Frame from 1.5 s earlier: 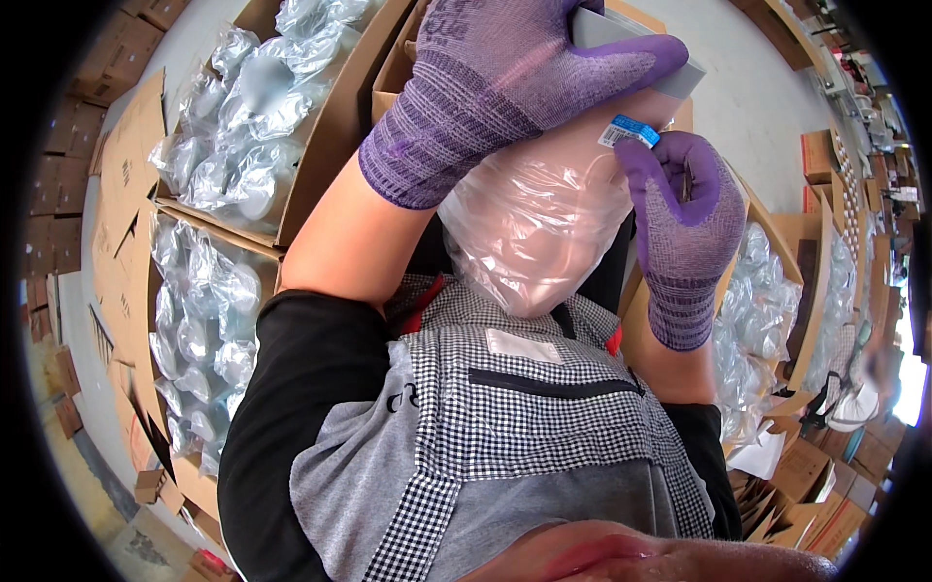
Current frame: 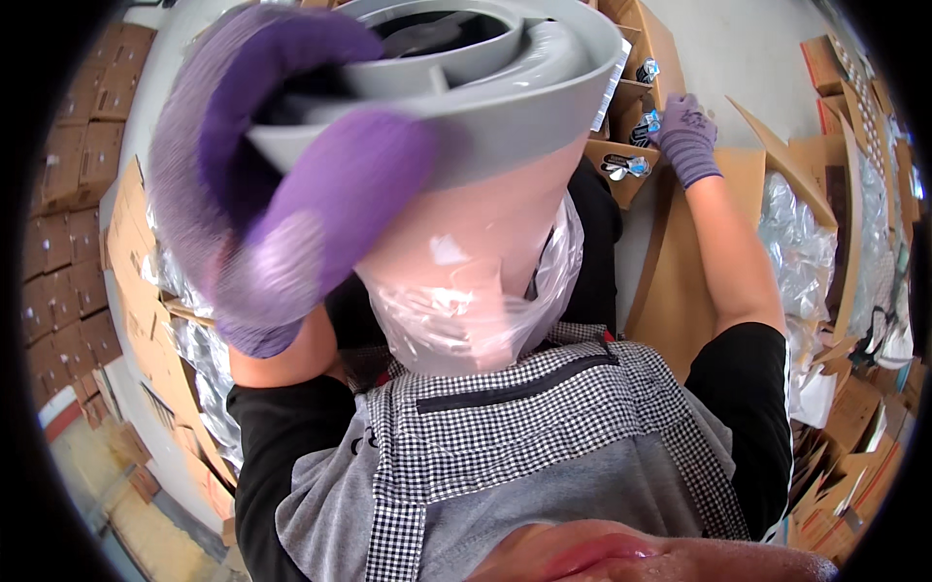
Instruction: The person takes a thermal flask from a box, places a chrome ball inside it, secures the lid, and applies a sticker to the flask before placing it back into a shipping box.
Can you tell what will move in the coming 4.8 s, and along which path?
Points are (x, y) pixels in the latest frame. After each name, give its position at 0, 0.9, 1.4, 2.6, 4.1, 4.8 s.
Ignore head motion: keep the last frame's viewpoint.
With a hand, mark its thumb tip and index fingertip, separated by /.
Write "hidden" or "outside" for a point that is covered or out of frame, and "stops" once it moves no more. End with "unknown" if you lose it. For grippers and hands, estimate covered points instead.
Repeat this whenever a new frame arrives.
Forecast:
pink thermal flask with grey base: (459, 182) (412, 175) (420, 176) (376, 305) (449, 206) (447, 200)
clear plastic bag: (473, 313) (502, 313) (506, 312) (427, 472) (454, 321) (449, 335)
grey and white barcode label: hidden hidden hidden (633, 86) (470, 97) (475, 108)
white sheet of labels: (612, 80) outside outside hidden hidden hidden
small metal blade: hidden (634, 55) hidden hidden (630, 81) hidden
left hand: (316, 133)/(346, 40) (545, 37)/(538, 37) (519, 18)/(515, 15) (840, 98)/outside (421, 111)/(359, 121) (361, 44)/outside
right hand: (653, 116)/(675, 105) (607, 44)/(612, 38) (551, 57)/(567, 47) (693, 212)/(719, 146) (551, 65)/(567, 47) (568, 5)/(563, 12)

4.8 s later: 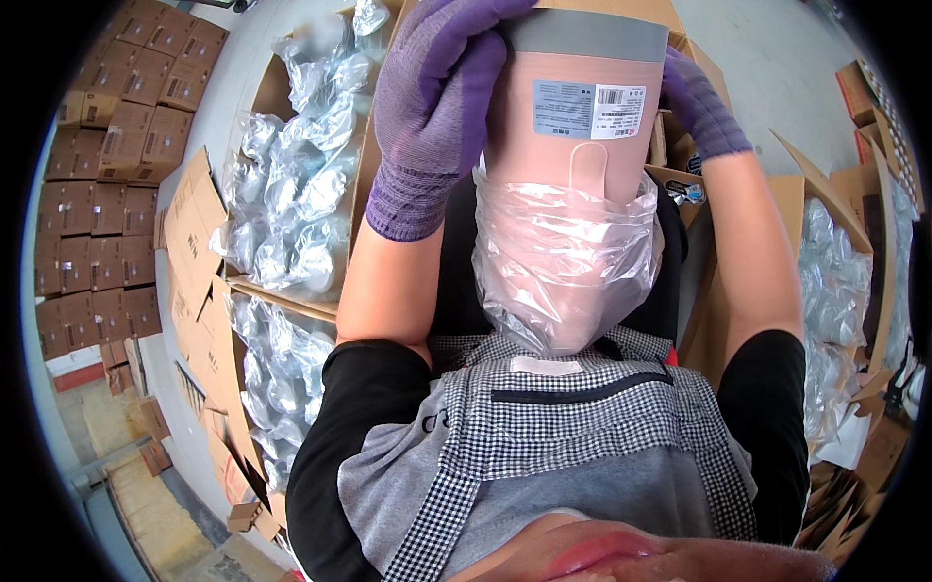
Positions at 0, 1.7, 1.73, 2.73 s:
pink thermal flask with grey base: (571, 167) (639, 328) (639, 327) (354, 114)
clear plastic bag: (568, 262) (662, 325) (662, 323) (351, 126)
grey and white barcode label: (588, 111) (741, 361) (740, 361) hidden
left hand: (513, 54)/(519, 8) (555, 367)/(530, 354) (557, 355)/(534, 349) (319, 176)/(338, 147)
right hand: (636, 47)/(631, 53) (870, 300)/(856, 282) (866, 307)/(852, 291) outside

